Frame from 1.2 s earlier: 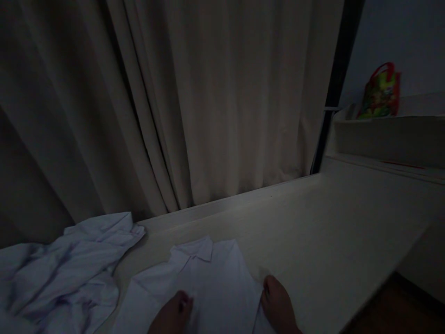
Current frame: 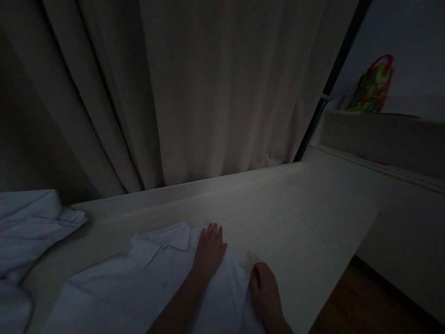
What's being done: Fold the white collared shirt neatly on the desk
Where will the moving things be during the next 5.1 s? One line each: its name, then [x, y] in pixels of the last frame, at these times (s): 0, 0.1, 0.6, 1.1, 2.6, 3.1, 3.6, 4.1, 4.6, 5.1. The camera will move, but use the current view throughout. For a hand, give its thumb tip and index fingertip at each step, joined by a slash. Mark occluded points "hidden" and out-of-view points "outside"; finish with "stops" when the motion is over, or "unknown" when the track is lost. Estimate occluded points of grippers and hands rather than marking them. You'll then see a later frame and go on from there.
white collared shirt: [159, 289] [156, 293] [159, 297] [160, 290] [164, 289] [165, 295] [163, 301] [167, 306] [165, 307] [171, 318]
left hand: [226, 246]/[222, 231] [229, 258]/[225, 242] [238, 289]/[225, 256] [219, 237]/[216, 236] [231, 275]/[226, 246] [226, 271]/[226, 260] [211, 275]/[202, 268] [197, 288]/[191, 291] [195, 281]/[191, 285] [186, 271]/[188, 268]
right hand: [254, 275]/[252, 279] [253, 274]/[251, 279] [254, 278]/[249, 275] [254, 279]/[249, 277] [249, 277]/[249, 278] [249, 283]/[248, 279] [249, 283]/[248, 281] [250, 278]/[249, 279] stops

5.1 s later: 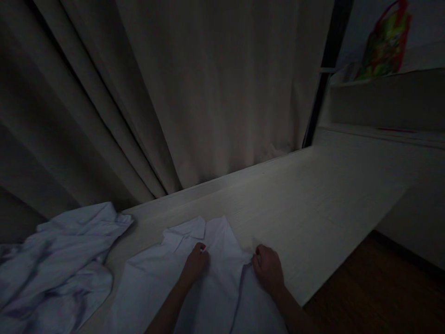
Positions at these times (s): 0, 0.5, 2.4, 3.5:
white collared shirt: [196, 284] [192, 293] [186, 270] [185, 270]
left hand: [203, 252]/[206, 250] [203, 258]/[201, 260] unknown
right hand: [256, 255]/[256, 257] [256, 255]/[256, 259] [247, 270]/[245, 268] [245, 279]/[237, 272]

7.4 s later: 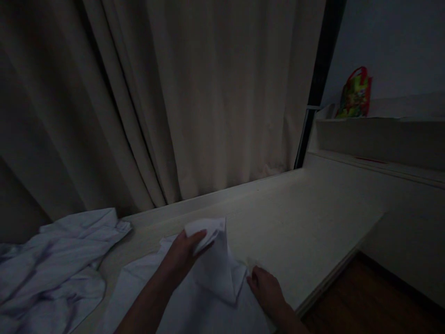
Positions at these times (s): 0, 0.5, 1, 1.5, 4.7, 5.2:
white collared shirt: [191, 289] [202, 268] [192, 272] [191, 269] [179, 302] [185, 290]
left hand: [207, 232]/[205, 226] [257, 179]/[256, 178] [243, 228]/[246, 228] [261, 303]/[253, 277] unknown
right hand: [251, 277]/[252, 279] [250, 267]/[254, 251] [260, 193]/[259, 193] [252, 168]/[252, 169] [242, 292]/[240, 280] [228, 239]/[218, 236]

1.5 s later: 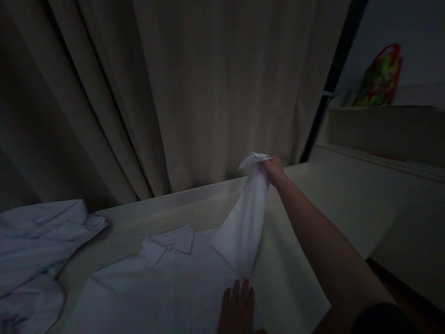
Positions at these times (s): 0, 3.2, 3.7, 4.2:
white collared shirt: [175, 288] [160, 324] [169, 305] [179, 284]
right hand: [260, 158]/[258, 160] [240, 312]/[238, 294] [224, 243]/[213, 239] [221, 230]/[215, 234]

